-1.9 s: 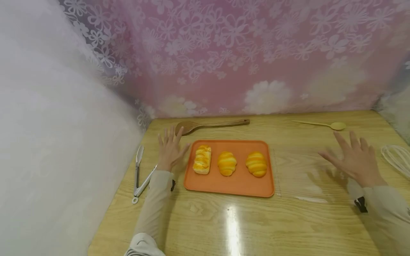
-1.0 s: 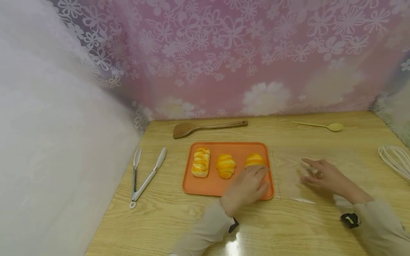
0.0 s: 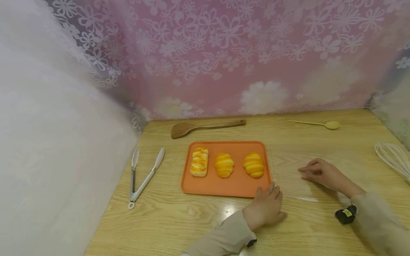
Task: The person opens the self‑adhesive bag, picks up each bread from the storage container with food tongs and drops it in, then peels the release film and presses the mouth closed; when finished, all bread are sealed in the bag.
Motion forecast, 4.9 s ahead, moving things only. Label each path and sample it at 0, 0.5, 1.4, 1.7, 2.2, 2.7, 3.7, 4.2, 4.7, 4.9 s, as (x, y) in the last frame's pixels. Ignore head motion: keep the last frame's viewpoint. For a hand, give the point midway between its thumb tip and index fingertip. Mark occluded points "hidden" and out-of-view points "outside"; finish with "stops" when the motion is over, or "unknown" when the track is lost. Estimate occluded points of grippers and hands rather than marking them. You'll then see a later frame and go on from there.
left hand: (290, 203) (297, 208) (293, 196) (296, 188) (297, 191) (298, 191) (160, 172) (146, 171) (147, 175) (148, 175)
right hand: (305, 173) (306, 173) (315, 171) (315, 171) (321, 169) (325, 169) (325, 164) stops

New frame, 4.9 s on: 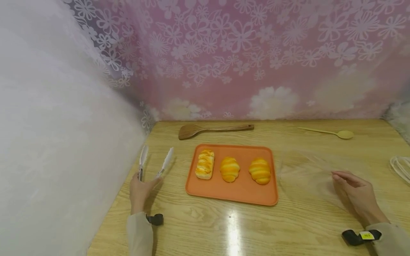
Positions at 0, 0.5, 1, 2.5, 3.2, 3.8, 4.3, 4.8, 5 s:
metal food tongs with white tips: (150, 173) (173, 190) (184, 193) (185, 180) (221, 176) (245, 177) (255, 174) (259, 174) (261, 174)
rectangular bread with orange topping: (205, 164) (205, 164) (205, 164) (209, 152) (259, 159) (288, 171) (300, 173) (303, 173) (305, 173)
left hand: (155, 174) (175, 191) (187, 194) (187, 182) (220, 178) (244, 178) (255, 174) (259, 174) (260, 174)
right hand: (335, 173) (335, 173) (336, 174) (334, 174) (334, 175) (331, 176) (326, 175) stops

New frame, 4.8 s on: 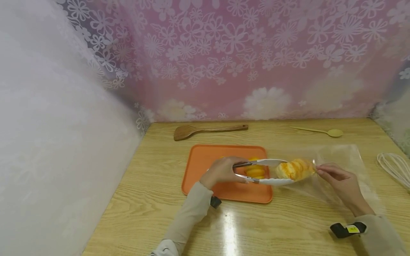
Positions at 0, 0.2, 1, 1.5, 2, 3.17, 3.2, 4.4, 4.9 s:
metal food tongs with white tips: (254, 172) (256, 172) (256, 173) (262, 172) (267, 171) (278, 169) (278, 169) (274, 167) (266, 165)
clear self-adhesive plastic bag: (322, 176) (319, 177) (318, 177) (315, 176) (313, 175) (321, 177) (321, 177) (319, 180) (318, 179)
rectangular bread with orange topping: (296, 170) (297, 170) (295, 174) (300, 172) (303, 171) (315, 171) (315, 171) (315, 175) (315, 175)
left hand: (253, 172) (254, 172) (255, 172) (258, 171) (264, 170) (275, 169) (275, 169) (273, 168) (266, 165)

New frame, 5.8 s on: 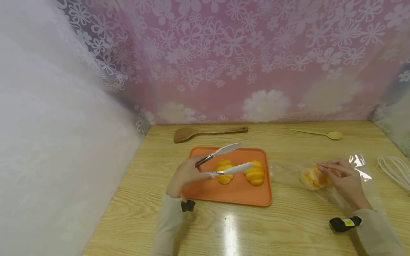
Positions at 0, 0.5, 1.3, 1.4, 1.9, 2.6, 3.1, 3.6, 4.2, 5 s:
metal food tongs with white tips: (218, 164) (201, 182) (195, 185) (191, 185) (194, 184) (197, 182) (223, 179) (240, 176) (241, 167) (247, 169)
yellow striped croissant: (224, 171) (224, 171) (223, 170) (221, 167) (219, 165) (223, 164) (258, 168) (280, 175) (279, 169) (284, 175)
left hand: (218, 166) (201, 184) (194, 188) (190, 187) (196, 186) (198, 185) (221, 181) (240, 176) (239, 168) (247, 170)
right hand: (322, 167) (315, 171) (314, 173) (315, 173) (316, 173) (316, 173) (316, 172) (318, 172) (321, 170) (320, 169)

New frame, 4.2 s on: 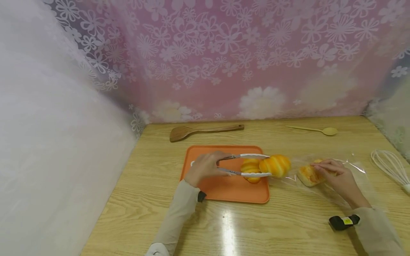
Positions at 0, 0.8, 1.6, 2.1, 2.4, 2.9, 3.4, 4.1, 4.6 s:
metal food tongs with white tips: (238, 165) (244, 167) (244, 164) (246, 164) (248, 164) (247, 166) (252, 158) (257, 161) (255, 162)
rectangular bread with orange topping: (313, 174) (313, 174) (313, 174) (313, 174) (313, 174) (313, 174) (311, 167) (320, 168) (319, 169)
yellow striped croissant: (275, 166) (281, 172) (282, 165) (283, 166) (281, 166) (282, 170) (285, 155) (286, 161) (286, 162)
left hand: (236, 166) (244, 168) (247, 165) (249, 165) (251, 165) (248, 166) (252, 160) (257, 163) (256, 163)
right hand: (317, 167) (316, 165) (316, 163) (315, 164) (315, 164) (314, 164) (313, 164) (299, 162) (307, 160)

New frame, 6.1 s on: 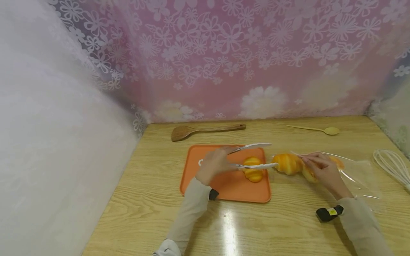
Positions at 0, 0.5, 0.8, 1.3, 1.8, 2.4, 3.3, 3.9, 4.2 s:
metal food tongs with white tips: (244, 158) (225, 166) (222, 170) (222, 174) (226, 176) (227, 177) (230, 176) (227, 176) (226, 177)
left hand: (245, 159) (225, 167) (221, 171) (221, 176) (226, 178) stops
right hand: (306, 159) (302, 167) (308, 172) (311, 169) (305, 165) (295, 152) (294, 158) (302, 162) (308, 172)

